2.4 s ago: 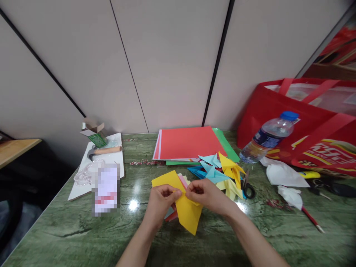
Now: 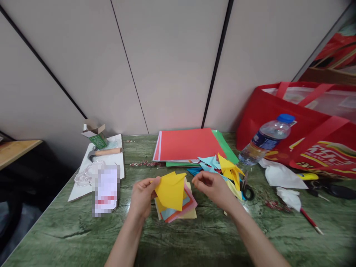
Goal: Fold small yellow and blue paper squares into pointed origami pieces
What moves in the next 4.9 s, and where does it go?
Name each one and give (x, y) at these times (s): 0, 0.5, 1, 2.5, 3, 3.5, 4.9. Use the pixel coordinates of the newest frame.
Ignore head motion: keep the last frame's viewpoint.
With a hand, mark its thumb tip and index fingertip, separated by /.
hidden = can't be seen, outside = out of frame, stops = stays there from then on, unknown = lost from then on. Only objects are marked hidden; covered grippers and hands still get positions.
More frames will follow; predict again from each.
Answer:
folded yellow origami paper: (171, 191) (174, 181) (178, 179) (182, 185) stops
left hand: (163, 179)/(163, 183) (167, 179)/(169, 178) (171, 183)/(172, 173) (176, 188)/(178, 179) (177, 188)/(177, 179) (176, 188)/(177, 178) (176, 187)/(173, 184)
right hand: (195, 183)/(194, 186) (174, 200)/(170, 199) (181, 188)/(176, 190) (182, 190)/(180, 184) (182, 192)/(180, 183) (182, 189)/(181, 185) (184, 188)/(183, 183)

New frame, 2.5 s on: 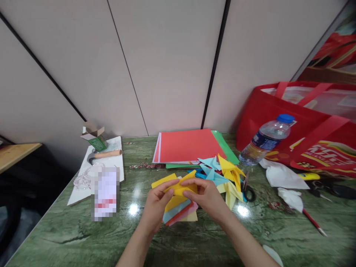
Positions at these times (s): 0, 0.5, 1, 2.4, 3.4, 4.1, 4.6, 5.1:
left hand: (176, 190)/(178, 181) (177, 190)/(178, 181) (177, 190)/(177, 180) (176, 190)/(173, 186) (176, 188)/(173, 183) (176, 188)/(173, 185) (176, 188)/(172, 186) (173, 188)/(170, 185)
right hand: (183, 192)/(181, 186) (182, 194)/(180, 186) (182, 192)/(181, 187) (184, 190)/(183, 185) (184, 190)/(183, 185) (184, 189)/(184, 185) (183, 190)/(183, 185) (182, 189)/(193, 167)

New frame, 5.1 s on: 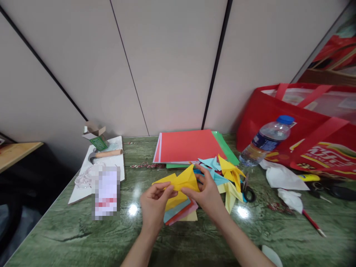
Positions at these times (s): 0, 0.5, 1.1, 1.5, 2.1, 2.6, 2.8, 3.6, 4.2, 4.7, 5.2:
folded yellow origami paper: (185, 181) (185, 179) (188, 180) (186, 177) (181, 174) (186, 187) (187, 192) (187, 190) (186, 189) (185, 189) (184, 194)
left hand: (174, 187)/(170, 185) (171, 187)/(168, 184) (173, 188)/(170, 185) (172, 186)/(168, 184) (167, 184)/(164, 182) (176, 188)/(172, 185) (178, 190)/(173, 186) (175, 188)/(172, 185) (176, 189)/(172, 191) (174, 188)/(170, 191) (179, 192)/(178, 193)
right hand: (182, 189)/(193, 167) (179, 192)/(180, 184) (180, 192)/(179, 185) (182, 188)/(179, 184) (191, 178)/(189, 176) (189, 186)/(189, 181) (185, 190)/(188, 186) (186, 187)/(189, 184) (187, 188)/(188, 186) (187, 188)/(187, 185) (184, 197)/(183, 186)

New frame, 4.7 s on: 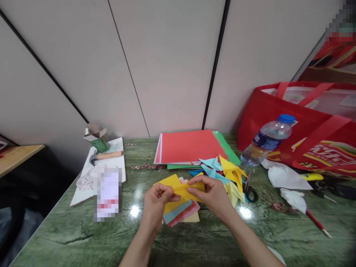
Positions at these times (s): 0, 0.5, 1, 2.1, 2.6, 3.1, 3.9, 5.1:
folded yellow origami paper: (186, 190) (186, 195) (184, 187) (181, 195) (182, 200) (183, 200) (182, 201) (182, 197)
left hand: (176, 189)/(171, 192) (181, 193)/(180, 194) (180, 191)/(174, 187) (173, 186)/(170, 182) (173, 184)/(178, 187) (180, 189)/(182, 185) (181, 191)/(185, 190) (180, 191)/(180, 192)
right hand: (189, 189)/(189, 186) (186, 198)/(184, 187) (189, 186)/(188, 182) (186, 188)/(187, 188) (184, 192)/(184, 187) (185, 190)/(182, 186) (182, 195)/(181, 193) (185, 192)/(184, 192)

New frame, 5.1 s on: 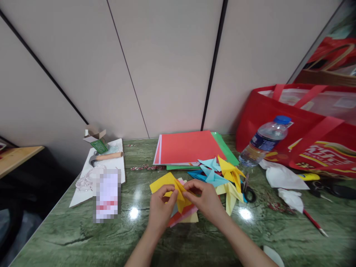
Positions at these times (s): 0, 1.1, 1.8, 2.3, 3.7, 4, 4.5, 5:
folded yellow origami paper: (181, 197) (182, 206) (182, 208) (183, 217) (179, 206) (181, 208) (182, 208) (180, 204)
left hand: (179, 191)/(179, 193) (186, 195)/(187, 204) (186, 197)/(189, 201) (189, 198)/(192, 202) (177, 189)/(176, 196) (182, 192)/(177, 202) (179, 190)/(178, 201) (180, 190)/(177, 199)

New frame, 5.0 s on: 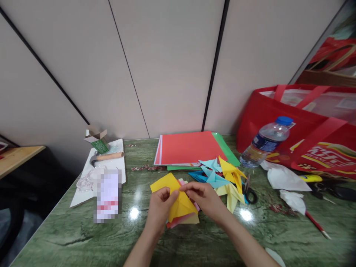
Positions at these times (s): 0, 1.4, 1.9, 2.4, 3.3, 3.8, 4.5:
folded yellow origami paper: (181, 205) (178, 194) (179, 198) (180, 198) (178, 194) (180, 189) (184, 186)
left hand: (181, 191)/(178, 199) (184, 197)/(182, 201) (183, 197)/(180, 200) (182, 193)/(179, 201) (183, 198)/(185, 202) (187, 200)/(182, 191) (185, 202)/(184, 182)
right hand: (186, 192)/(179, 192) (184, 197)/(186, 196) (185, 200)/(181, 195) (187, 198)/(182, 193) (183, 197)/(187, 196) (185, 193)/(187, 185) (188, 187)/(188, 187)

